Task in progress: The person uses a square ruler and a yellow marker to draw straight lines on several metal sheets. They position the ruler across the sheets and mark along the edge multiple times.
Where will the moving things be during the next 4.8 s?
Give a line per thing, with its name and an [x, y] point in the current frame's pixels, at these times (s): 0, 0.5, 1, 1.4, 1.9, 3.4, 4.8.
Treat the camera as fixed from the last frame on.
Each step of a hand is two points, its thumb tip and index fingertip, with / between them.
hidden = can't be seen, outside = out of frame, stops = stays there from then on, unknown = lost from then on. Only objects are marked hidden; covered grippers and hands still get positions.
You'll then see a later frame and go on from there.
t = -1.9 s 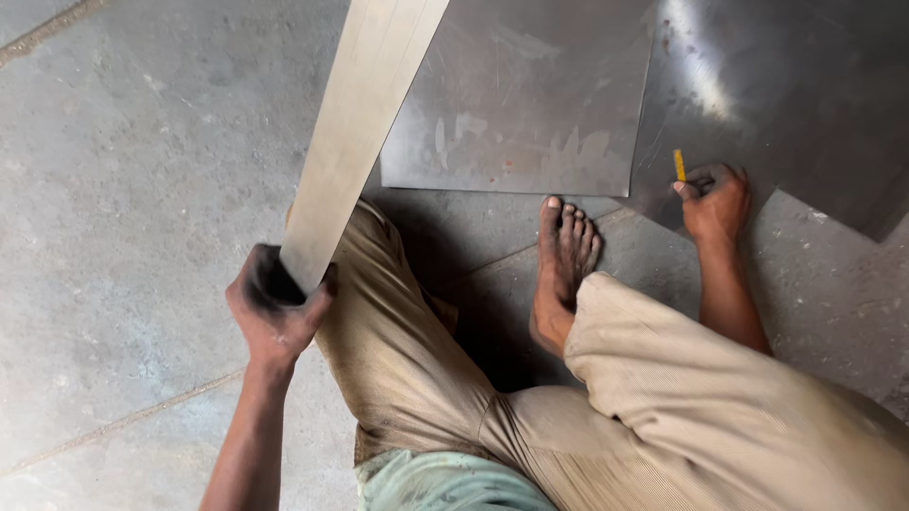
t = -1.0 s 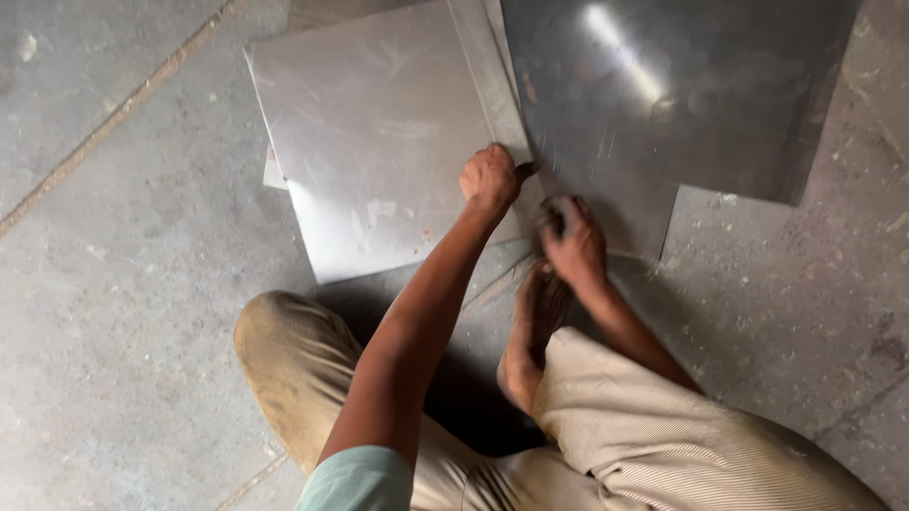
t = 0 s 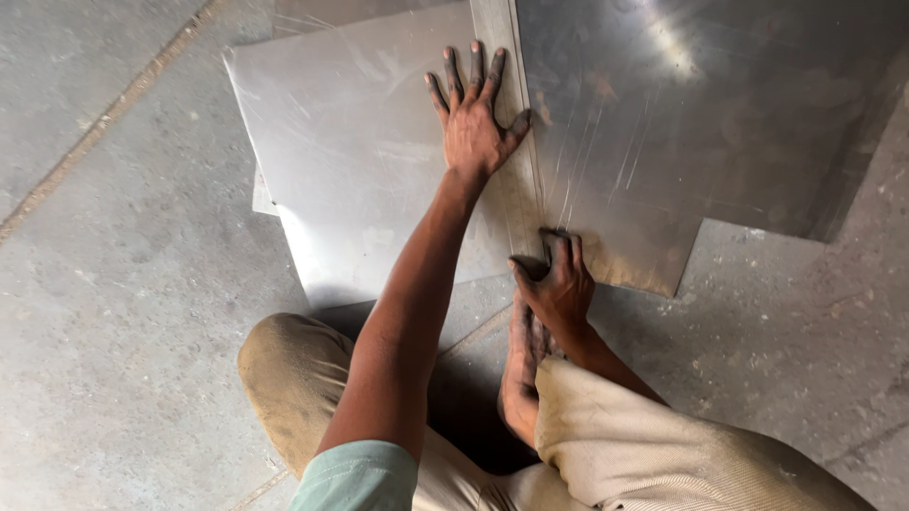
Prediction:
yellow marker: [545, 247] [602, 218] [566, 242] [552, 57] [523, 91] [549, 264] [601, 236]
left hand: [533, 118]/[499, 50] [531, 121]/[498, 56] [531, 117]/[498, 54] [514, 120]/[500, 56] [506, 124]/[495, 62] [524, 118]/[482, 56] [513, 113]/[474, 57]
right hand: [512, 266]/[544, 236] [593, 235]/[598, 215] [556, 248]/[567, 229] [558, 78]/[562, 38] [523, 101]/[532, 65] [546, 267]/[552, 251] [576, 242]/[605, 225]

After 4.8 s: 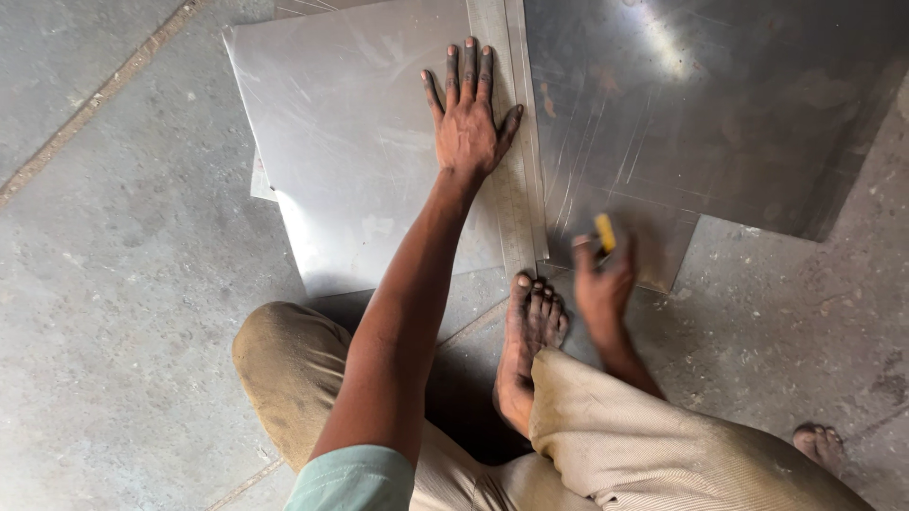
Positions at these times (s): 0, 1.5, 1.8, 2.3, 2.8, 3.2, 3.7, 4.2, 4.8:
L-shaped steel square ruler: [503, 85] [514, 95] [509, 82] [501, 82] [507, 87] [511, 79] [446, 138] [399, 164] [361, 237]
yellow marker: [605, 233] [548, 251] [575, 80] [523, 74] [535, 189] [573, 242] [560, 195] [572, 213] [640, 178]
small square silver metal sheet: [392, 139] [392, 139] [392, 139] [392, 139] [392, 139] [392, 139] [416, 119] [445, 143] [481, 145]
left hand: [521, 108]/[484, 51] [535, 123]/[495, 50] [521, 118]/[495, 53] [509, 119]/[486, 55] [515, 114]/[489, 50] [526, 112]/[492, 39] [441, 180]/[413, 149] [377, 124]/[312, 52] [351, 266]/[308, 262]
right hand: [580, 238]/[608, 222] [520, 274]/[557, 239] [575, 94]/[585, 77] [523, 75]/[529, 51] [544, 205]/[540, 183] [576, 257]/[589, 231] [544, 200]/[575, 200] [559, 213]/[596, 197] [640, 184]/[648, 168]

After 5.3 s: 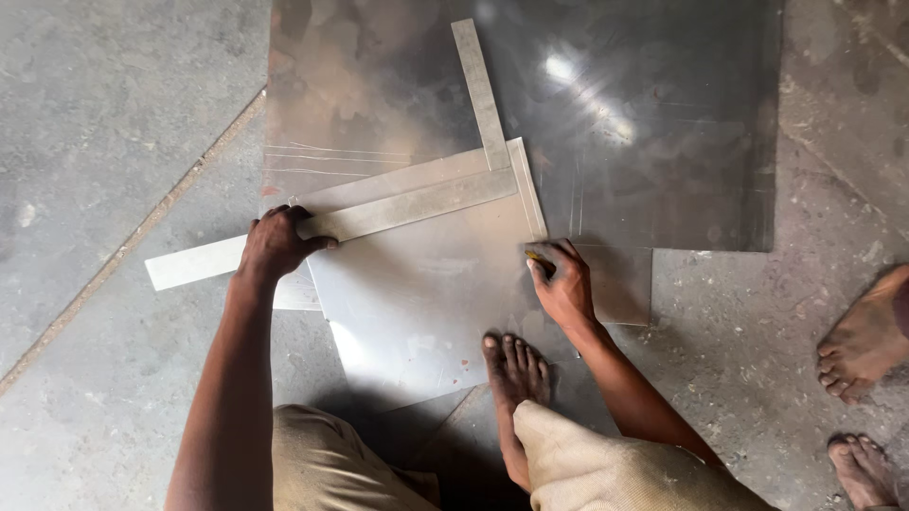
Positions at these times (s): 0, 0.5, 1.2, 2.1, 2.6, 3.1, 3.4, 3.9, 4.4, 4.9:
L-shaped steel square ruler: [348, 223] [364, 220] [380, 215] [383, 214] [385, 212] [378, 213] [375, 215] [363, 261] [372, 329] [368, 335]
yellow marker: [535, 258] [497, 238] [402, 235] [394, 232] [387, 239] [381, 233] [393, 296] [604, 333] [572, 333] [595, 322]
small square silver metal sheet: [433, 270] [433, 270] [433, 270] [433, 270] [433, 270] [433, 270] [433, 270] [429, 263] [398, 262] [395, 298]
left hand: [335, 246]/[311, 220] [343, 243]/[326, 217] [354, 242]/[333, 215] [366, 241]/[341, 210] [363, 237]/[339, 208] [361, 238]/[337, 208] [360, 239]/[333, 206] [354, 284]/[326, 266] [368, 351]/[346, 328] [363, 355]/[341, 331]
right hand: [531, 259]/[531, 246] [491, 240]/[494, 227] [399, 242]/[398, 230] [406, 239]/[403, 237] [383, 242]/[383, 231] [385, 238]/[386, 235] [407, 308]/[393, 290] [584, 345]/[596, 319] [552, 335]/[562, 316] [583, 320]/[585, 305]

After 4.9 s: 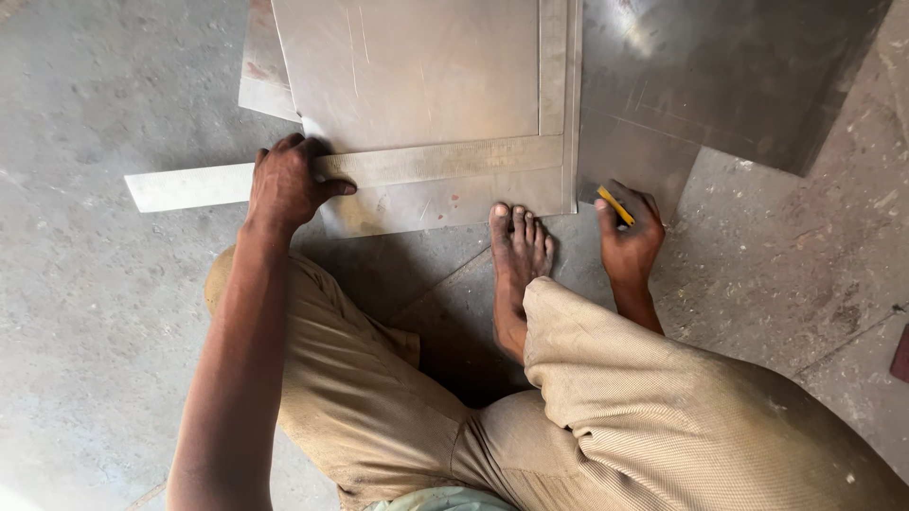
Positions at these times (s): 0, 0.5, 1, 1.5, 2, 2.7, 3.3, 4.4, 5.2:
L-shaped steel square ruler: [362, 169] [400, 166] [395, 167] [395, 167] [393, 160] [435, 162] [417, 26] [415, 12] [421, 37]
yellow marker: [615, 206] [418, 196] [403, 193] [406, 200] [478, 210] [582, 224] [510, 193] [470, 203] [472, 211]
left hand: [353, 190]/[329, 157] [367, 188]/[347, 151] [367, 191]/[343, 146] [368, 189]/[344, 146] [366, 185]/[340, 141] [413, 192]/[374, 166] [450, 97]/[402, 89] [441, 42]/outside [442, 47]/outside
right hand: [603, 202]/[610, 186] [420, 202]/[416, 189] [414, 199]/[410, 190] [403, 209]/[399, 195] [425, 254]/[423, 241] [581, 226]/[584, 220] [507, 189]/[513, 179] [434, 235]/[474, 191] [437, 239]/[477, 198]

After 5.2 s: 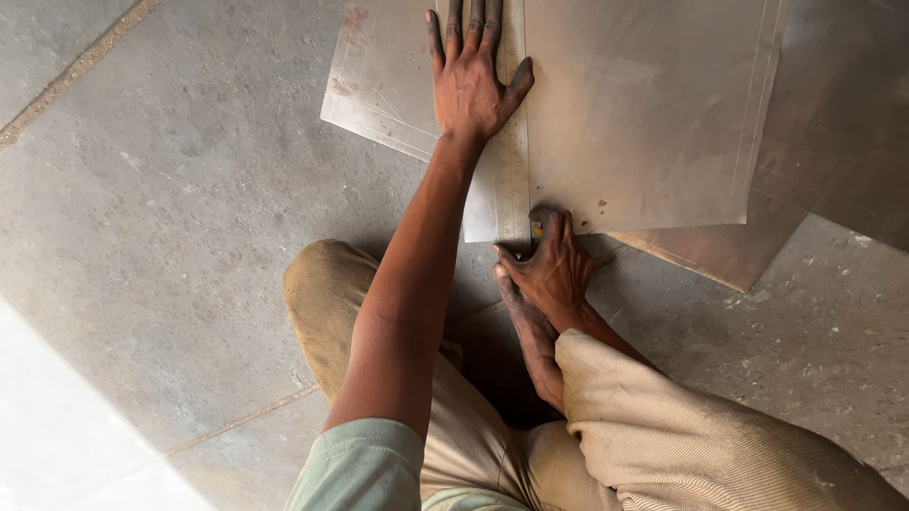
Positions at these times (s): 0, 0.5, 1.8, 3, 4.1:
L-shaped steel square ruler: [511, 50] [511, 41] [507, 33] [505, 15] [499, 17]
yellow marker: [537, 230] [604, 50] hidden [524, 206] outside
left hand: [532, 62]/outside [537, 58]/outside [527, 47]/outside [528, 47]/outside [519, 42]/outside
right hand: [497, 254]/[543, 217] [602, 66]/[618, 42] [502, 252]/[546, 206] [489, 251]/[533, 197] outside

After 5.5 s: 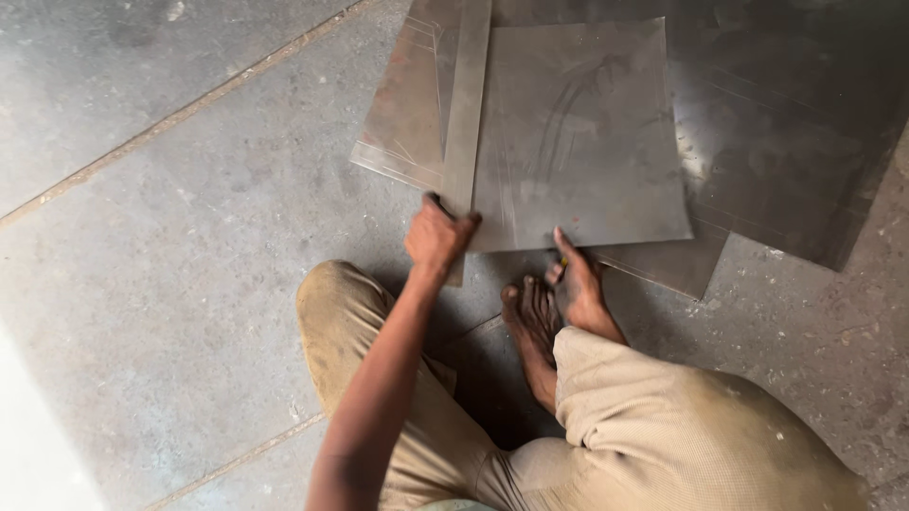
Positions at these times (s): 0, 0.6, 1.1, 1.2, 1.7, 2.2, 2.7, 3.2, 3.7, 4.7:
L-shaped steel square ruler: [466, 106] [341, 134] [444, 164] [443, 154] [471, 106] [475, 114] [472, 118] [476, 116] [472, 118] [453, 136]
yellow marker: [562, 263] [624, 231] [672, 207] [673, 198] [668, 197] [660, 186] [626, 167] [678, 173] [659, 241] [616, 250]
small square silver metal sheet: [568, 138] [515, 155] [493, 199] [493, 199] [493, 199] [493, 199] [493, 199] [493, 199] [493, 199] [479, 232]
left hand: [476, 217]/[436, 201] [350, 279]/[337, 294] [419, 224]/[372, 200] [444, 189]/[402, 163] [477, 128]/[463, 98] [473, 136]/[463, 106] [474, 141]/[465, 110] [476, 138]/[469, 107] [462, 138]/[456, 103] [426, 178]/[392, 170]
right hand: [558, 232]/[564, 235] [618, 133]/[629, 149] [659, 200]/[670, 192] [669, 197]/[674, 186] [657, 193]/[666, 181] [648, 183]/[655, 171] [612, 169]/[622, 159] [663, 171]/[673, 160] [658, 243]/[658, 235] [596, 253]/[601, 238]

